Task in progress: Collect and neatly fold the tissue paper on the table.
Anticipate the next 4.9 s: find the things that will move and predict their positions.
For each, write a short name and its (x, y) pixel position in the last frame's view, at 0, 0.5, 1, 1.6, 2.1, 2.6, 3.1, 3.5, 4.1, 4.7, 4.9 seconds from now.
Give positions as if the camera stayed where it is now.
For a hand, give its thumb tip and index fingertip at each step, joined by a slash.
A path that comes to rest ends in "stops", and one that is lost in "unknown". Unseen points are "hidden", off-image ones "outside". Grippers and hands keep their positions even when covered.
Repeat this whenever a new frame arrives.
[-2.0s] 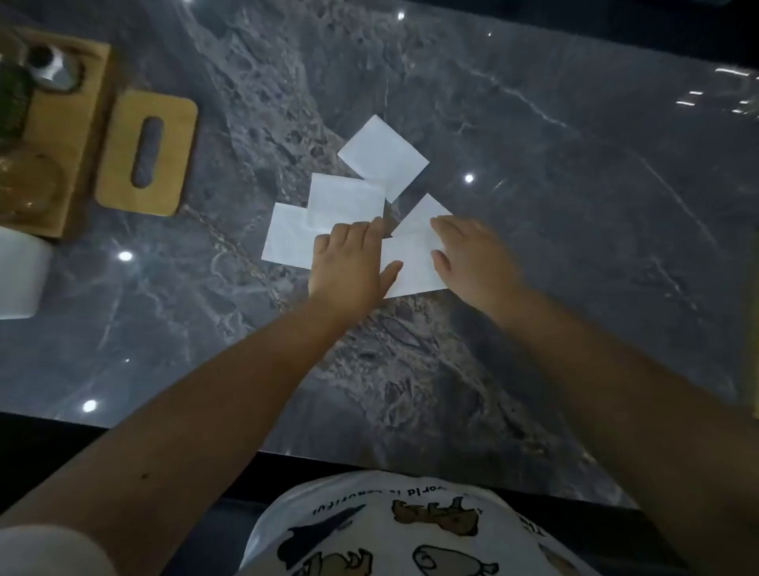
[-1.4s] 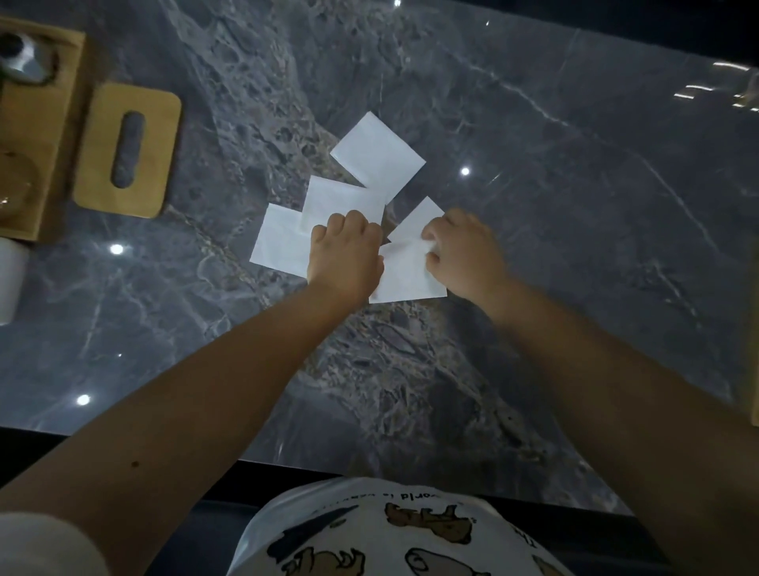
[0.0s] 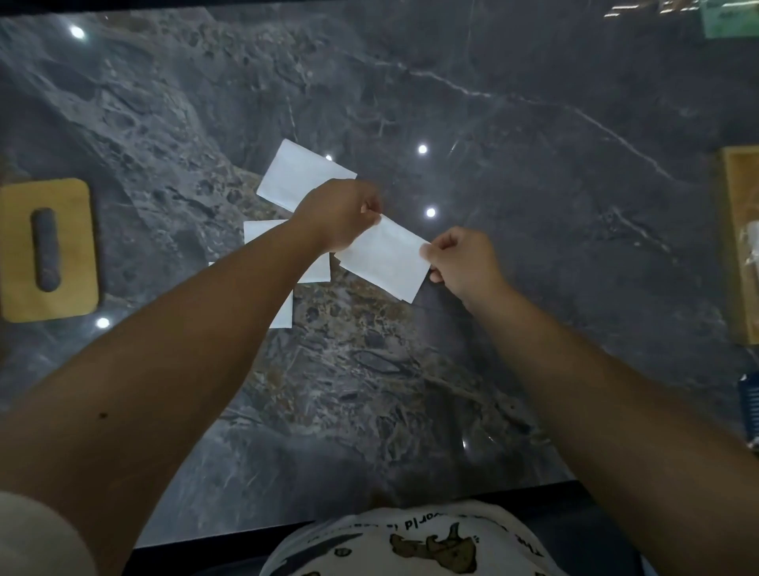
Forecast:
white folded tissue: (385, 258) (383, 260) (387, 255) (329, 289) (287, 256) (289, 253) (290, 255) (291, 235) (250, 297) (262, 291) (261, 295)
left hand: (375, 211)/(374, 214) (378, 210)/(377, 210) (363, 234)/(370, 219) (283, 264)/(286, 251) (246, 228)/(244, 219) (257, 226)/(256, 207) (260, 228)/(260, 219) (263, 217)/(265, 211) (210, 270)/(216, 264) (225, 273)/(222, 251) (224, 273)/(222, 258)
right hand: (426, 247)/(432, 255) (419, 248)/(431, 245) (416, 240)/(412, 242) (356, 254)/(347, 259) (313, 226)/(313, 230) (311, 224)/(318, 213) (317, 223)/(319, 218) (324, 219)/(318, 213) (277, 259)/(271, 262) (285, 257)/(290, 247) (289, 264)/(289, 245)

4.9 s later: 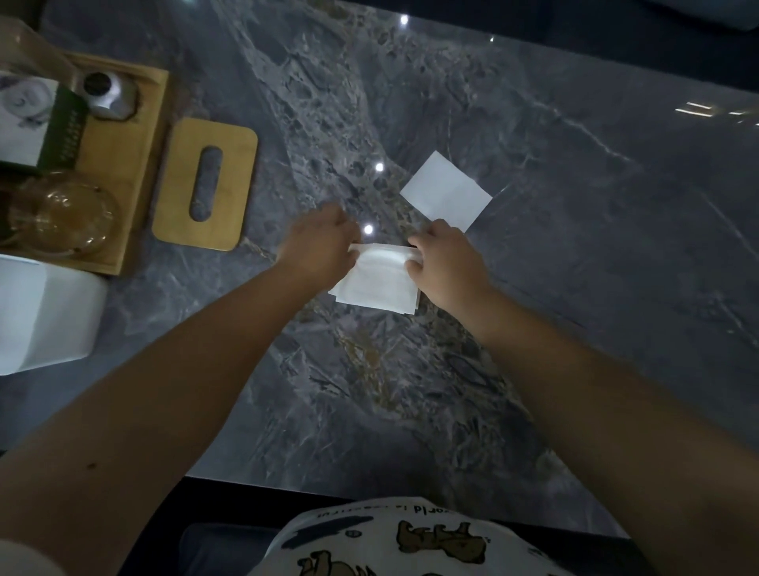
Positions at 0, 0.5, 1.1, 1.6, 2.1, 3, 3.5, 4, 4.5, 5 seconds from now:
white folded tissue: (379, 279) (379, 286) (387, 282) (442, 220) (441, 205) (433, 216) (378, 326) (288, 412) (277, 376) (263, 380)
left hand: (353, 249)/(351, 235) (357, 259)/(363, 241) (372, 255)/(376, 239) (435, 175)/(432, 176) (428, 173)/(427, 148) (409, 220)/(423, 237) (358, 327)/(382, 304) (275, 423)/(275, 395) (267, 390)/(251, 371) (252, 393)/(239, 375)
right hand: (414, 258)/(415, 241) (411, 270)/(410, 256) (420, 270)/(425, 267) (481, 210)/(484, 207) (476, 194)/(484, 186) (461, 235)/(467, 237) (414, 338)/(430, 273) (307, 401)/(287, 405) (278, 383)/(271, 344) (273, 380)/(259, 358)

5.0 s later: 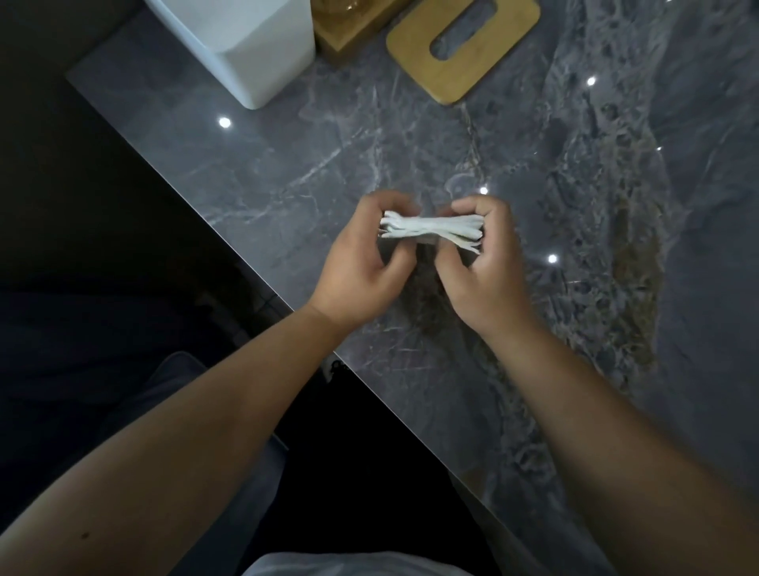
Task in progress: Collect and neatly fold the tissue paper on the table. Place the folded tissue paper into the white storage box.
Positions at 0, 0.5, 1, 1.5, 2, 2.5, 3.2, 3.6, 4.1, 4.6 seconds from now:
white folded tissue: (431, 229) (432, 212) (427, 217) (439, 185) (430, 153) (289, 112) outside outside (233, 18) (234, 16)
left hand: (406, 236)/(411, 207) (400, 214)/(403, 200) (392, 225)/(402, 206) (401, 168)/(412, 163) (355, 123)/(373, 121) (139, 83)/(211, 139) outside/(168, 2) outside/(181, 17) (189, 3)/(188, 45) outside/(159, 2)
right hand: (438, 236)/(452, 200) (444, 219)/(450, 199) (442, 222)/(440, 205) (464, 180)/(457, 162) (499, 137)/(482, 148) (336, 68)/(322, 93) outside outside outside outside

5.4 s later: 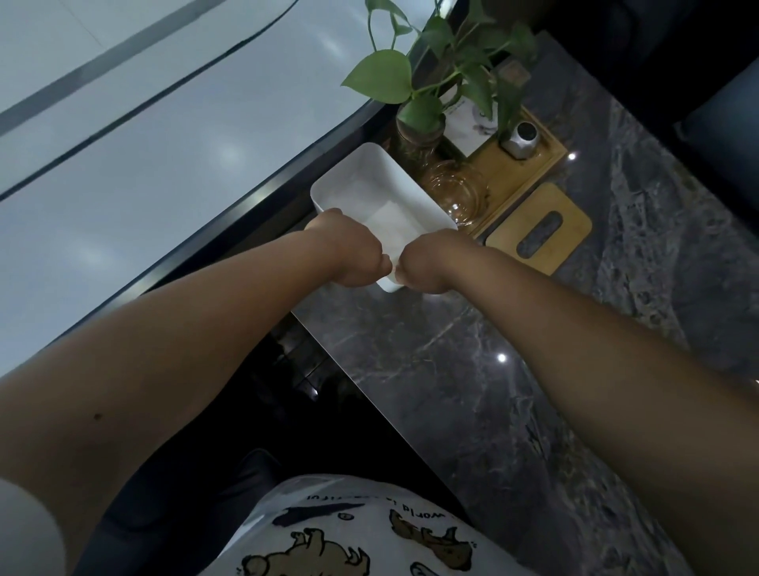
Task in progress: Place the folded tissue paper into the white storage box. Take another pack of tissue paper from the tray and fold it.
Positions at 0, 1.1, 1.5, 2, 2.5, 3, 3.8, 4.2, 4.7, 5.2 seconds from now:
left hand: (388, 249)/(353, 263) (554, 356)/(545, 291) (674, 457)/(662, 382) outside outside outside outside outside outside outside
right hand: (408, 272)/(420, 281) (586, 372)/(630, 332) (700, 477)/(756, 446) outside outside outside outside outside outside outside

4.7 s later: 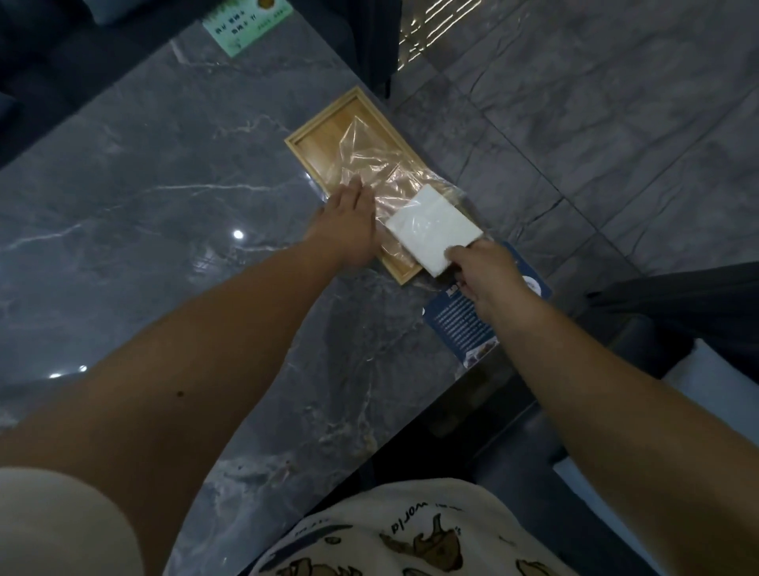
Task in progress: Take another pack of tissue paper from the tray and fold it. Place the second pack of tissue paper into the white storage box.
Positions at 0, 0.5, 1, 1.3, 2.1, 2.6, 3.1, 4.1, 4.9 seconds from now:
white tissue pack: (433, 229) (442, 244) (456, 254) (366, 268) outside outside outside outside outside
left hand: (377, 228)/(364, 180) (377, 226)/(367, 183) (363, 190)/(362, 174) (280, 280)/(340, 276) outside outside outside outside outside
right hand: (447, 249)/(448, 243) (460, 259)/(464, 254) (483, 280)/(482, 261) (397, 290)/(397, 267) outside outside outside outside outside

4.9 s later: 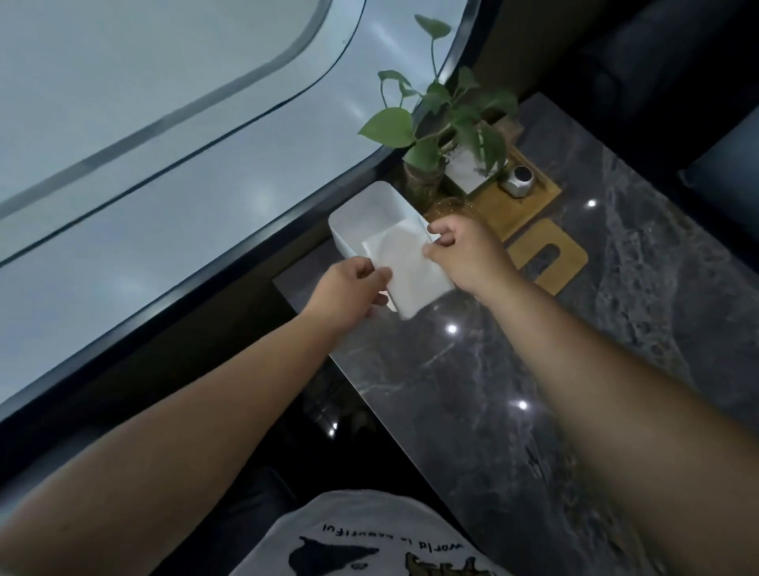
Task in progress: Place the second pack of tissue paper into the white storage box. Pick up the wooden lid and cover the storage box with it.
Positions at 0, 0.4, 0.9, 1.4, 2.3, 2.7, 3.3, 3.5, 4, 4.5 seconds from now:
slotted wooden lid: (542, 260) (542, 260) (542, 260) (542, 260) (542, 260) (542, 260) (538, 264) (537, 279) (554, 365) (556, 368)
left hand: (385, 268)/(387, 278) (382, 258)/(379, 274) (380, 264)/(372, 283) (373, 257)/(367, 256) (391, 271)/(365, 281) (446, 290)/(450, 264) (497, 302)/(496, 270) (495, 334)/(495, 293) (520, 445)/(512, 389) (527, 384)/(510, 366)
right hand: (422, 242)/(428, 223) (408, 236)/(410, 223) (407, 243)/(409, 239) (413, 248)/(411, 241) (416, 289)/(417, 293) (522, 315)/(522, 313) (507, 328)/(528, 304) (516, 349)/(533, 322) (544, 455)/(555, 415) (581, 415)/(580, 421)

